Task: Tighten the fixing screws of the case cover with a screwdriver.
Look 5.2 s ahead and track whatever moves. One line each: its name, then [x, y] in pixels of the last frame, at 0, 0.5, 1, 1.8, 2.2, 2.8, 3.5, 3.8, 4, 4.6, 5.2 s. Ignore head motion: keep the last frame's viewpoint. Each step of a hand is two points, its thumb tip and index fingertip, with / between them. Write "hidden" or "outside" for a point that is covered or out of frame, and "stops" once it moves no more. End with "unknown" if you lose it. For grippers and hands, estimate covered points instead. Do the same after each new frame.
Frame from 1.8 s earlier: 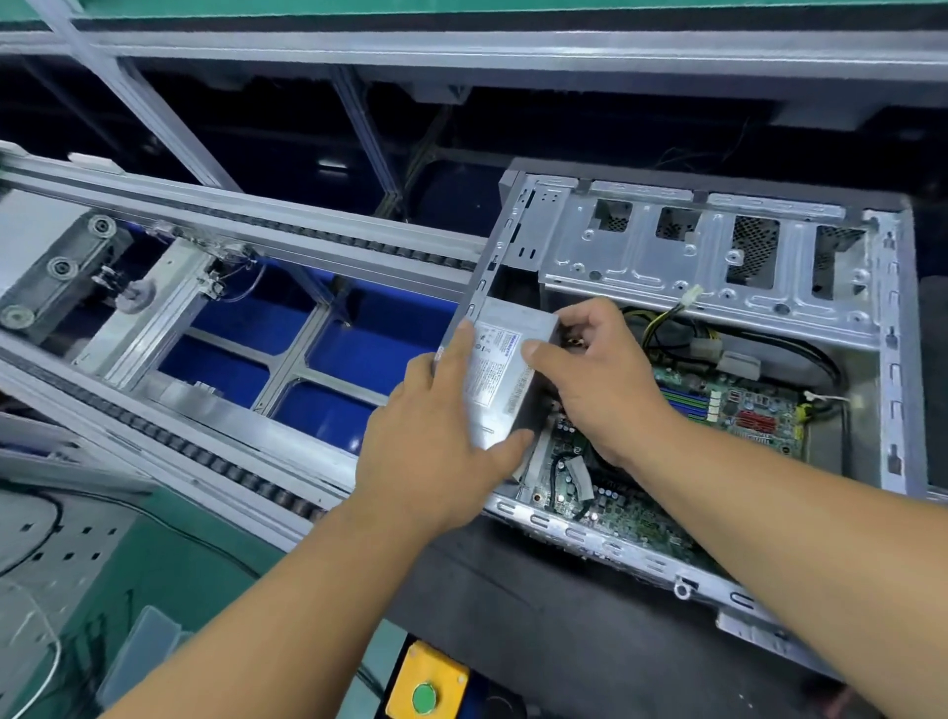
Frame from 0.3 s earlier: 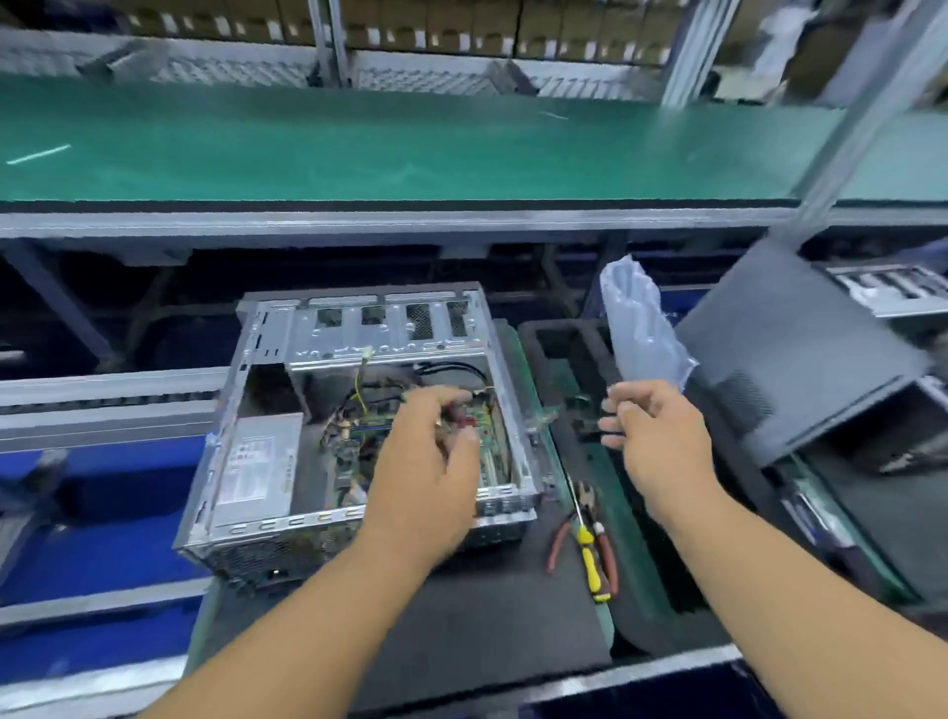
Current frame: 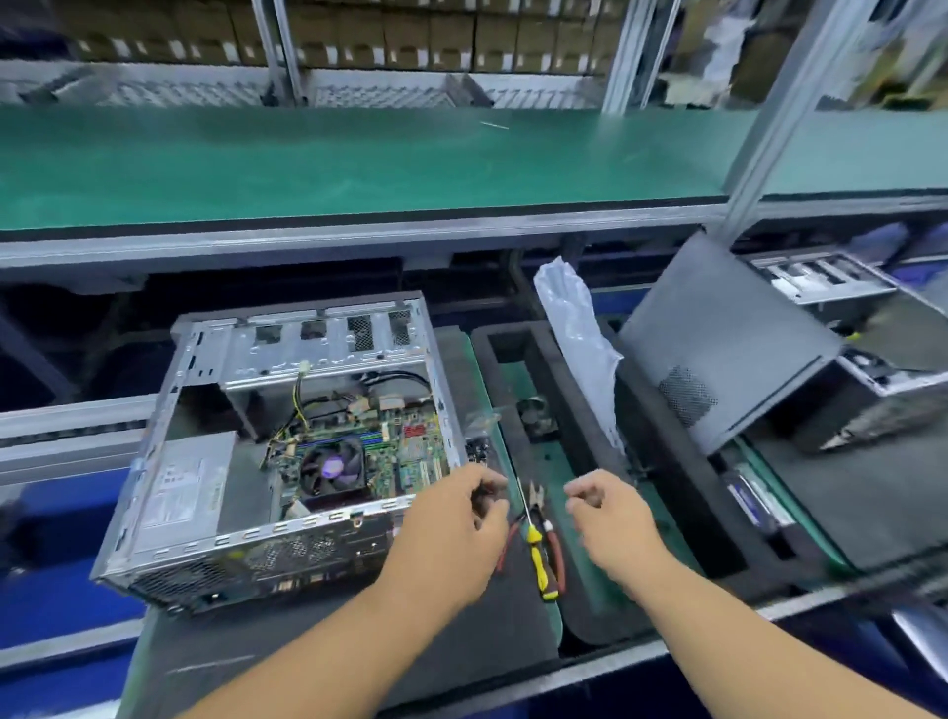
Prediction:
yellow and black screwdriver: [536, 550] [547, 561] [565, 523] [580, 519] [578, 508] [585, 500] [590, 502] [580, 501] [589, 498] [569, 489] [567, 473]
left hand: [499, 504]/[510, 496] [517, 512]/[513, 498] [494, 469]/[480, 461] [487, 472]/[491, 461] [505, 516]/[512, 513] [507, 485]/[507, 479] [493, 492]/[489, 473] [494, 486]/[490, 475] [493, 480]/[491, 461] [492, 476]/[505, 492] [486, 465]/[512, 473]
right hand: [579, 505]/[568, 499] [526, 528]/[546, 529] [554, 493]/[579, 518] [548, 476]/[565, 492] [528, 474]/[528, 489] [532, 473]/[540, 487] [542, 479]/[551, 489] [534, 476]/[533, 488] [535, 476]/[539, 489] [534, 466]/[525, 473] [542, 466]/[551, 475]

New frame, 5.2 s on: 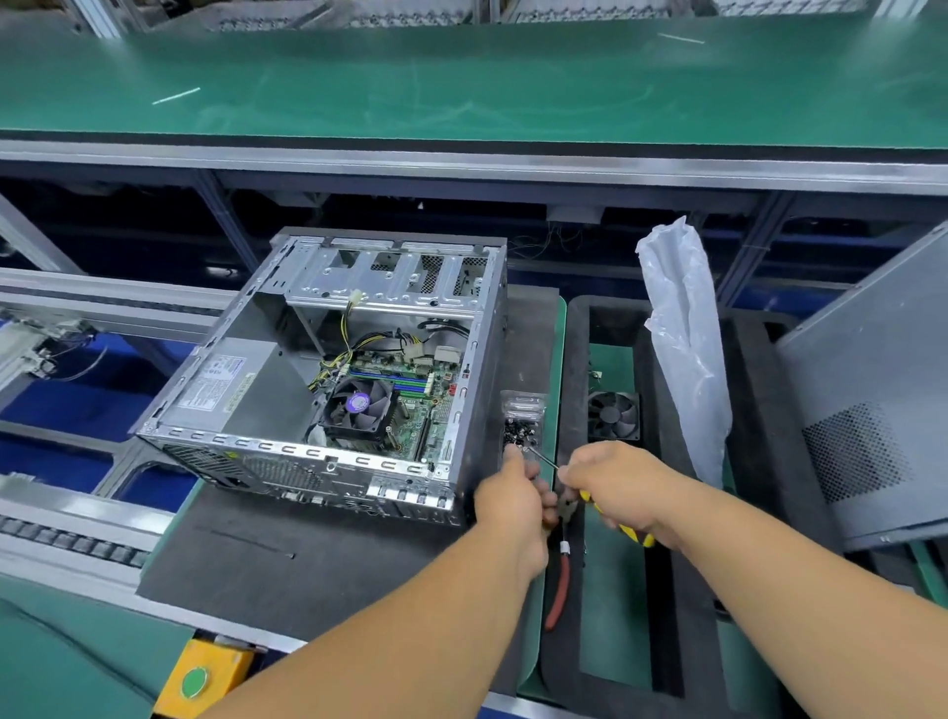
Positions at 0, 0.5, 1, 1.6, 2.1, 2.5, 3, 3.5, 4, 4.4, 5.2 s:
yellow and black screwdriver: [592, 501] [612, 512] [598, 513] [615, 537] [599, 550] [349, 581] [158, 583] [175, 566] [148, 556] [164, 551] [152, 550]
left hand: [515, 454]/[541, 473] [516, 467]/[541, 491] [515, 515]/[535, 507] [535, 445]/[556, 455] [522, 400]/[546, 444] [331, 407]/[333, 446] [192, 479]/[208, 472] [212, 461]/[214, 466] [204, 464]/[217, 480] [158, 546]/[122, 575] [132, 569]/[123, 613]
right hand: [570, 479]/[576, 495] [568, 466]/[569, 480] [560, 474]/[551, 471] [581, 494]/[597, 526] [559, 484]/[580, 533] [332, 514]/[327, 576] [171, 538]/[139, 565] [189, 514]/[160, 538] [177, 506]/[126, 526] [176, 490]/[152, 501] [203, 479]/[181, 485]

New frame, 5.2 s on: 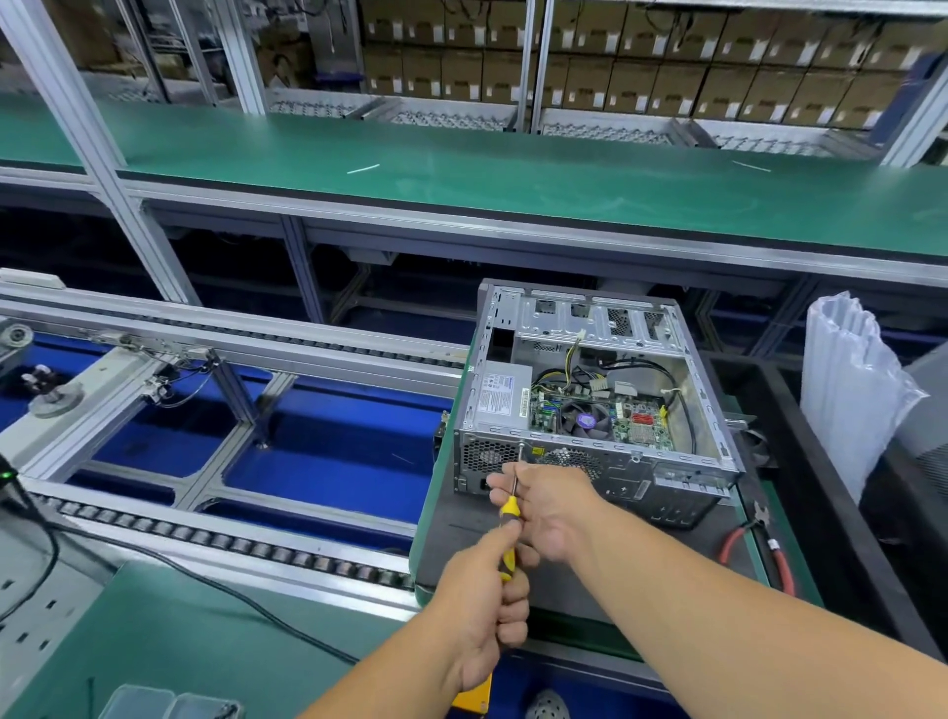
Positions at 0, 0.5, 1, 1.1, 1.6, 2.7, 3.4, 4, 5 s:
yellow and black screwdriver: [510, 522] [512, 525] [514, 522] [509, 523] [517, 514] [527, 538] [520, 541] [492, 527] [468, 522]
left hand: [523, 530]/[529, 564] [515, 530]/[536, 559] [517, 545]/[530, 565] [525, 556]/[521, 575] [521, 532]/[535, 556] [463, 445]/[470, 456] [486, 453]/[485, 465] [473, 444]/[480, 452] [438, 472]/[448, 478]
right hand: [519, 470]/[501, 475] [521, 464]/[497, 477] [515, 467]/[506, 477] [516, 466]/[504, 479] [522, 464]/[503, 474] [508, 491]/[488, 498] [496, 493]/[479, 503] [475, 475]/[468, 487] [471, 474]/[447, 471]

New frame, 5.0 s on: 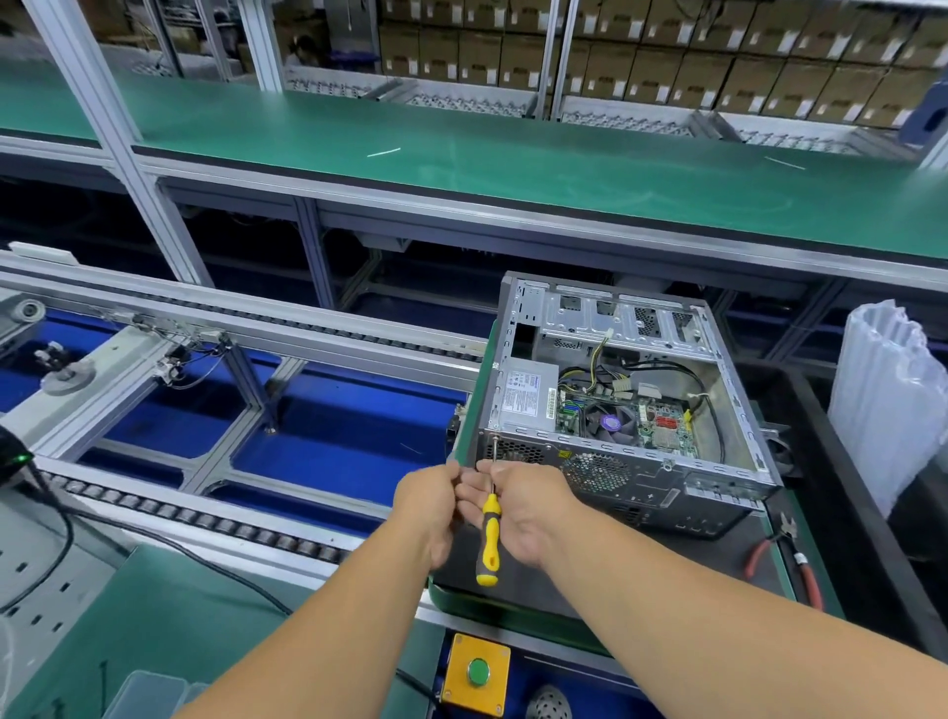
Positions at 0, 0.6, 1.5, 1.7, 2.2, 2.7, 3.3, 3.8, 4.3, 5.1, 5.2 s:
yellow and black screwdriver: [490, 525] [479, 515] [479, 514] [483, 508] [486, 507] [484, 500] [477, 512] [487, 500] [480, 504] [550, 581] [552, 586]
left hand: [459, 471]/[471, 479] [474, 531]/[483, 564] [485, 516]/[504, 547] [485, 525]/[500, 549] [491, 523]/[504, 544] [482, 511]/[498, 529] [480, 504]/[495, 527] [483, 511]/[499, 536] [480, 509]/[497, 535] [464, 532]/[481, 525] [468, 520]/[487, 514]
right hand: [494, 475]/[470, 471] [488, 471]/[470, 469] [490, 462]/[470, 472] [476, 459]/[472, 473] [485, 459]/[471, 473] [488, 456]/[469, 472] [491, 456]/[471, 470] [494, 454]/[473, 468] [494, 454]/[472, 467] [529, 529]/[511, 539] [532, 530]/[513, 542]

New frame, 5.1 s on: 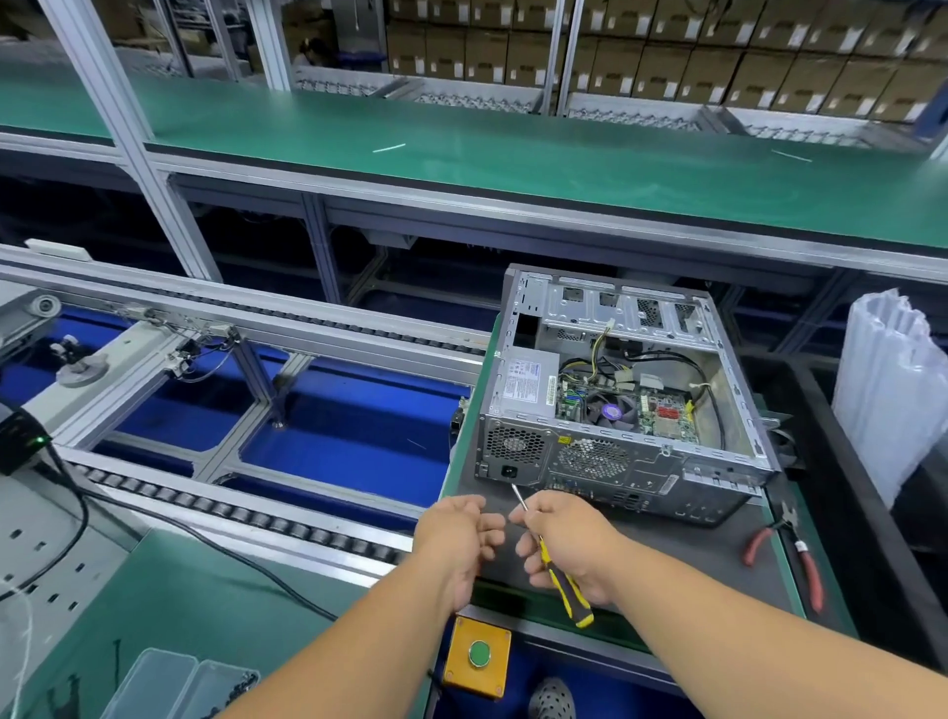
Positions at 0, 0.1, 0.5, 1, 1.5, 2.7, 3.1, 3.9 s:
yellow and black screwdriver: [551, 563] [553, 568] [573, 572] [558, 571] [511, 561] [475, 542] [468, 537] [473, 531]
small metal screw: hidden hidden hidden [506, 495] [491, 485] [484, 467] stops
left hand: [466, 516]/[483, 509] [470, 505]/[489, 499] [514, 488]/[517, 493] [511, 480]/[511, 498] [487, 483]/[493, 487] [441, 509]/[446, 509] [471, 562]/[475, 581] [487, 544]/[485, 568]
right hand: [531, 513]/[513, 523] [533, 514]/[514, 525] [551, 531]/[538, 539] [529, 523]/[518, 536] [497, 519]/[486, 522] [479, 509]/[456, 505] [471, 494]/[459, 501] [473, 491]/[464, 503]

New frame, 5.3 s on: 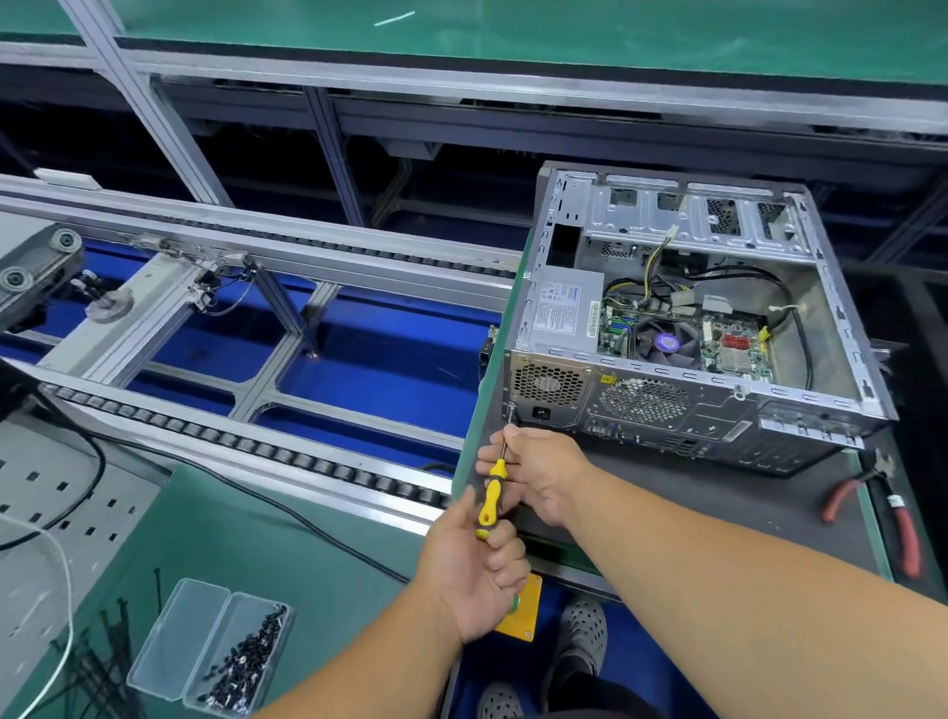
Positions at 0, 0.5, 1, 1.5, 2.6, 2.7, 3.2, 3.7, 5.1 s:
yellow and black screwdriver: [493, 486] [501, 485] [503, 482] [496, 474] [501, 464] [514, 487] [597, 512] [619, 519] [584, 522]
left hand: [490, 492]/[507, 518] [500, 493]/[517, 511] [496, 485]/[516, 502] [495, 481]/[504, 500] [496, 472]/[507, 492] [483, 499]/[500, 496] [496, 434]/[514, 432] [550, 421]/[559, 439] unknown
right hand: [506, 430]/[490, 445] [509, 429]/[492, 444] [509, 429]/[494, 442] [507, 429]/[491, 442] [497, 437]/[492, 439] [501, 436]/[497, 440] [565, 464]/[559, 475] [589, 479]/[580, 484] [575, 474]/[566, 472]

